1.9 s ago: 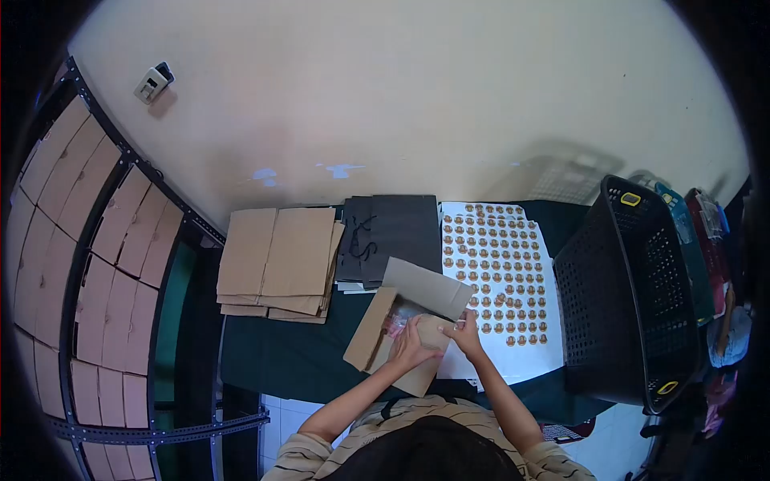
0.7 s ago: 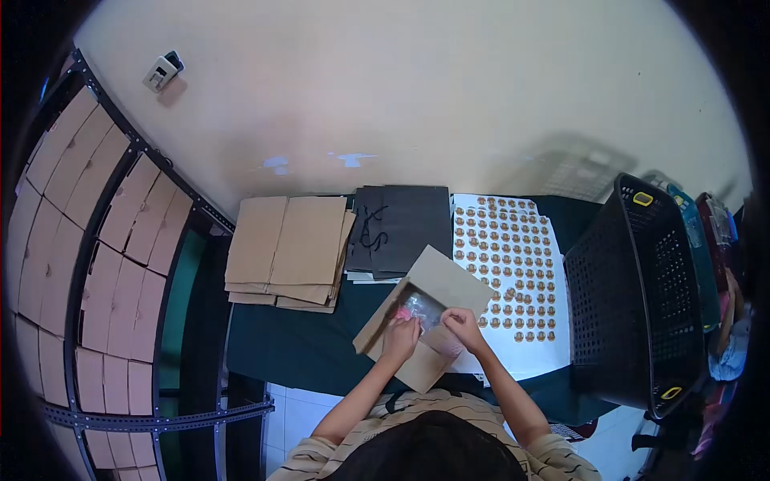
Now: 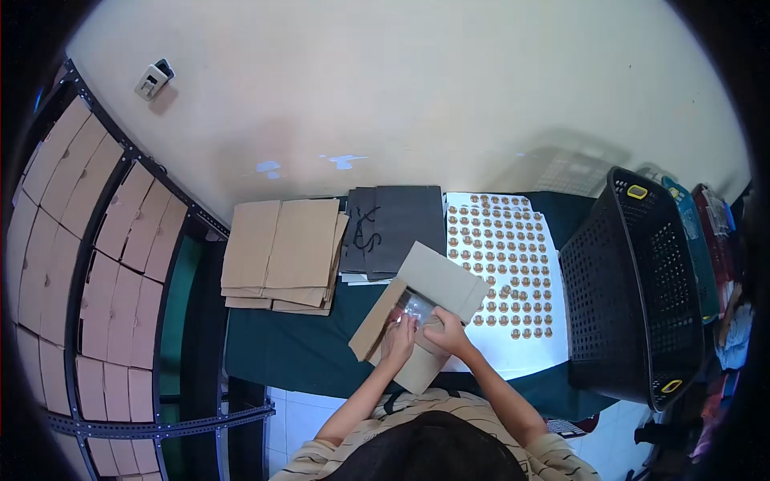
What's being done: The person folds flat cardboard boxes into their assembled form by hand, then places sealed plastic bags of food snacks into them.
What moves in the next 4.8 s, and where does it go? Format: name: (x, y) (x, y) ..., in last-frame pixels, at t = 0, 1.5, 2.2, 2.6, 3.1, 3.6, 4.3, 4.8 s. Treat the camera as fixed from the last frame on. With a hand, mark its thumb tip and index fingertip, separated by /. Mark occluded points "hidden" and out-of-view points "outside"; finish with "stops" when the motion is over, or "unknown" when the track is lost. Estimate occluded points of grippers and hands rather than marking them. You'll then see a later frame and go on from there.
left hand: (413, 320)/(410, 322) (444, 354)/(436, 335) (445, 357)/(440, 341) (449, 353)/(439, 333) (410, 315)/(405, 299) (440, 343)/(436, 327) (439, 343)/(438, 334) (446, 341)/(440, 330)
right hand: (425, 329)/(432, 318) (455, 317)/(464, 315) (458, 322)/(457, 306) (436, 327)/(460, 297) (441, 324)/(463, 297) (446, 325)/(461, 297) (463, 318)/(457, 304) (461, 317)/(457, 307)

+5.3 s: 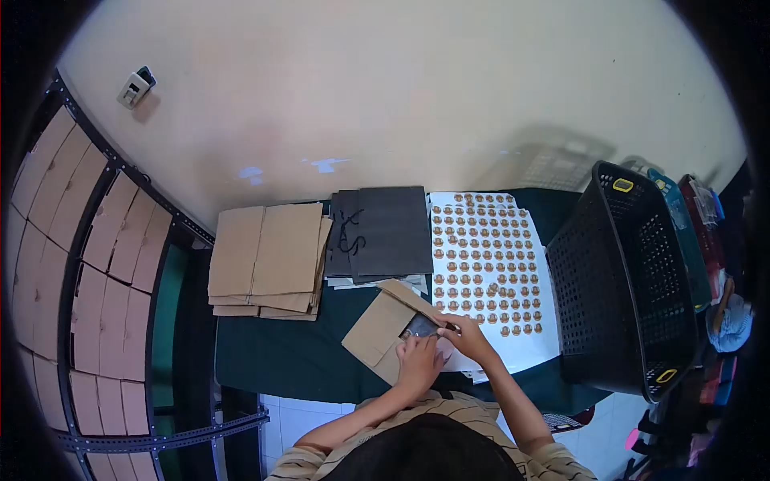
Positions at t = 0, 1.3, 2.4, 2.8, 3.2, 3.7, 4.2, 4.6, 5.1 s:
assembled brown cardboard box: (398, 337) (395, 339) (395, 339) (395, 337) (399, 328) (403, 325) (412, 325) (412, 324) (416, 317)
left hand: (442, 356)/(437, 338) (464, 384)/(462, 375) (415, 359)/(408, 345) (418, 334)/(410, 316) (417, 315)/(408, 298) (367, 313)/(361, 300) (382, 327)/(372, 308) (418, 345)/(417, 321) (425, 335)/(422, 311)
right hand: (439, 331)/(436, 316) (415, 336)/(415, 310) (432, 343)/(426, 336) (434, 332)/(439, 311) (434, 307)/(447, 293) (427, 299)/(437, 289) (443, 292)/(455, 279) (502, 339)/(512, 328) (499, 339)/(509, 327)

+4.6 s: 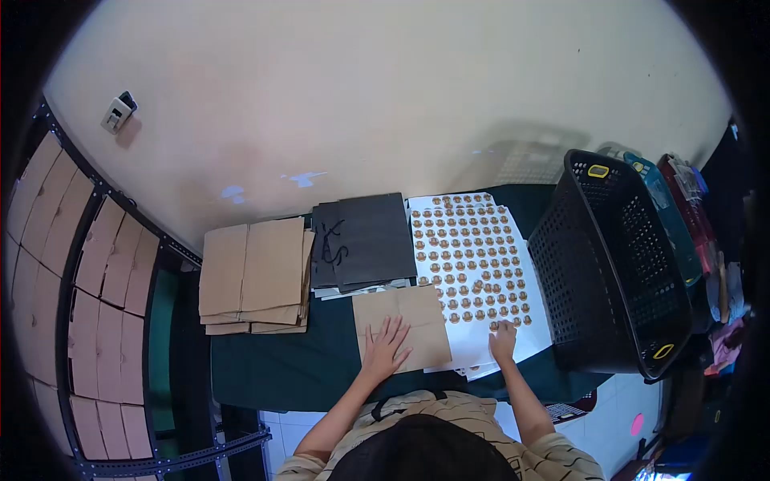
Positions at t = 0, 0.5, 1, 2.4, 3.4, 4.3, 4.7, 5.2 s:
round orange logo sticker: (494, 325) (494, 324) (495, 324) (494, 324) (494, 325) (494, 327) (468, 309) (408, 333)
right hand: (492, 334)/(501, 322) (489, 335)/(498, 322) (489, 335)/(498, 322) (491, 326)/(497, 326) (497, 325)/(499, 327) (499, 326)/(501, 327) (471, 311)/(472, 310) (411, 335)/(411, 334)

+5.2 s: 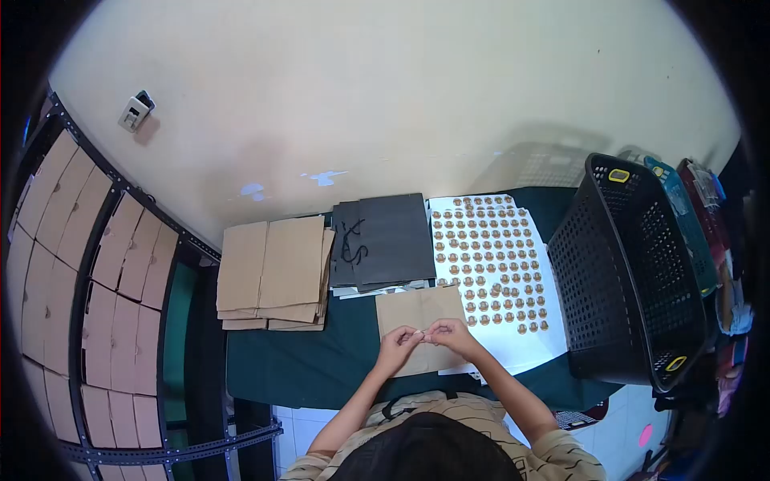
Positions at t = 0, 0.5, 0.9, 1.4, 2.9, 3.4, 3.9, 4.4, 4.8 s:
assembled brown cardboard box: (421, 328) (421, 328) (421, 328) (421, 328) (421, 328) (421, 328) (417, 329) (408, 345) (293, 388)
round orange logo sticker: (425, 335) (427, 339) (429, 327) (422, 329) (425, 328) (427, 325) (406, 325) stops
left hand: (419, 336)/(419, 335) (422, 341)/(423, 340) (423, 340)/(421, 325) (423, 345)/(413, 318) (416, 350)/(422, 335) (416, 349)/(423, 331) (401, 351)/(377, 334) (385, 366)/(372, 350) (292, 446)/(254, 412)
right hand: (427, 337)/(427, 336) (431, 339)/(430, 338) (432, 326)/(433, 324) (427, 328)/(432, 323) (433, 341)/(429, 325) (427, 341)/(428, 327) (433, 318)/(452, 298) (451, 353)/(447, 341) (380, 392)/(379, 375)

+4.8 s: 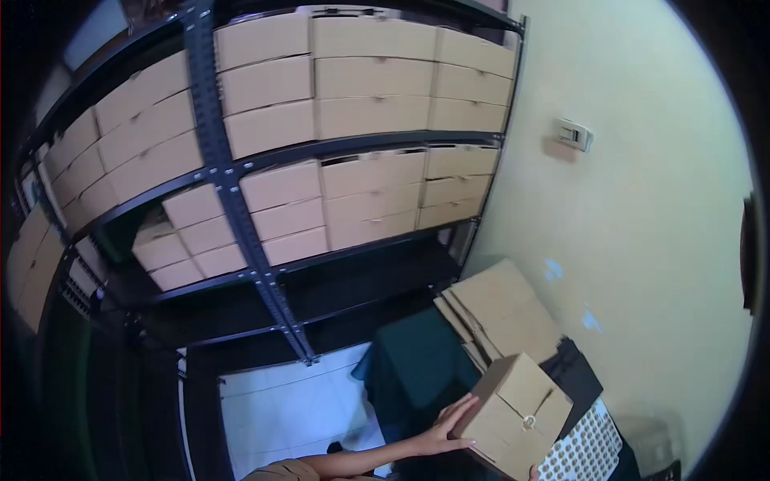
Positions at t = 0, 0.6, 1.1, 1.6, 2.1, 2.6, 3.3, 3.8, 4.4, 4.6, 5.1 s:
assembled brown cardboard box: (514, 416) (185, 321) (120, 277) (115, 255) (120, 242) (122, 236) (129, 234) (145, 227) stops
left hand: (472, 444)/(474, 399) (169, 371)/(168, 358) (106, 323)/(110, 321) (91, 293)/(99, 291) (92, 273)/(106, 267) (108, 252)/(109, 248) (113, 247)/(125, 241) (136, 239)/(142, 249) (134, 238)/(136, 238) (135, 242)/(136, 242) (131, 244)/(135, 242)
right hand: (536, 465)/(529, 456) (213, 366)/(233, 323) (147, 304)/(151, 265) (133, 279)/(137, 245) (133, 253)/(140, 232) (138, 248)/(143, 227) (152, 251)/(153, 226) (155, 246)/(166, 218) (158, 251)/(159, 233) stops

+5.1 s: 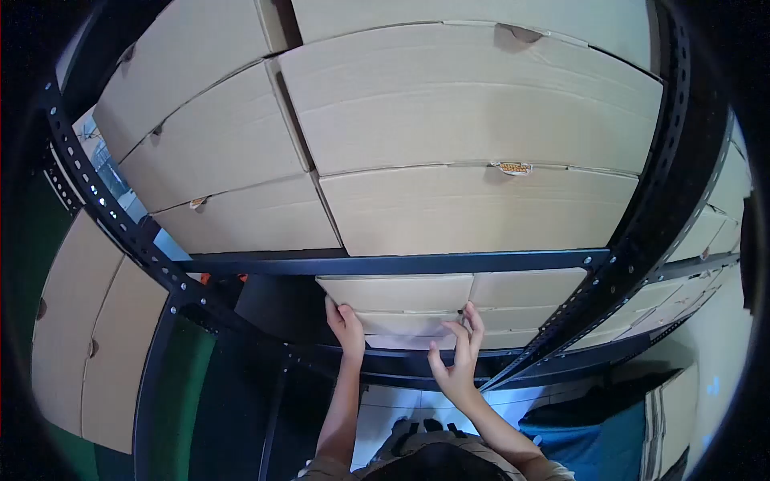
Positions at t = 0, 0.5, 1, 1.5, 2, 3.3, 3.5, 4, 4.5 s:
flattened brown cardboard box: (676, 421) (676, 421) (676, 421) (676, 421) (676, 421) (684, 438) hidden hidden hidden
left hand: (341, 304)/(337, 286) (323, 303)/(340, 289) (322, 298)/(339, 290) (481, 375)/(479, 340) outside (685, 430)/(684, 427) unknown
right hand: (436, 343)/(445, 325) (442, 358)/(447, 348) (517, 432)/(518, 429) outside outside unknown

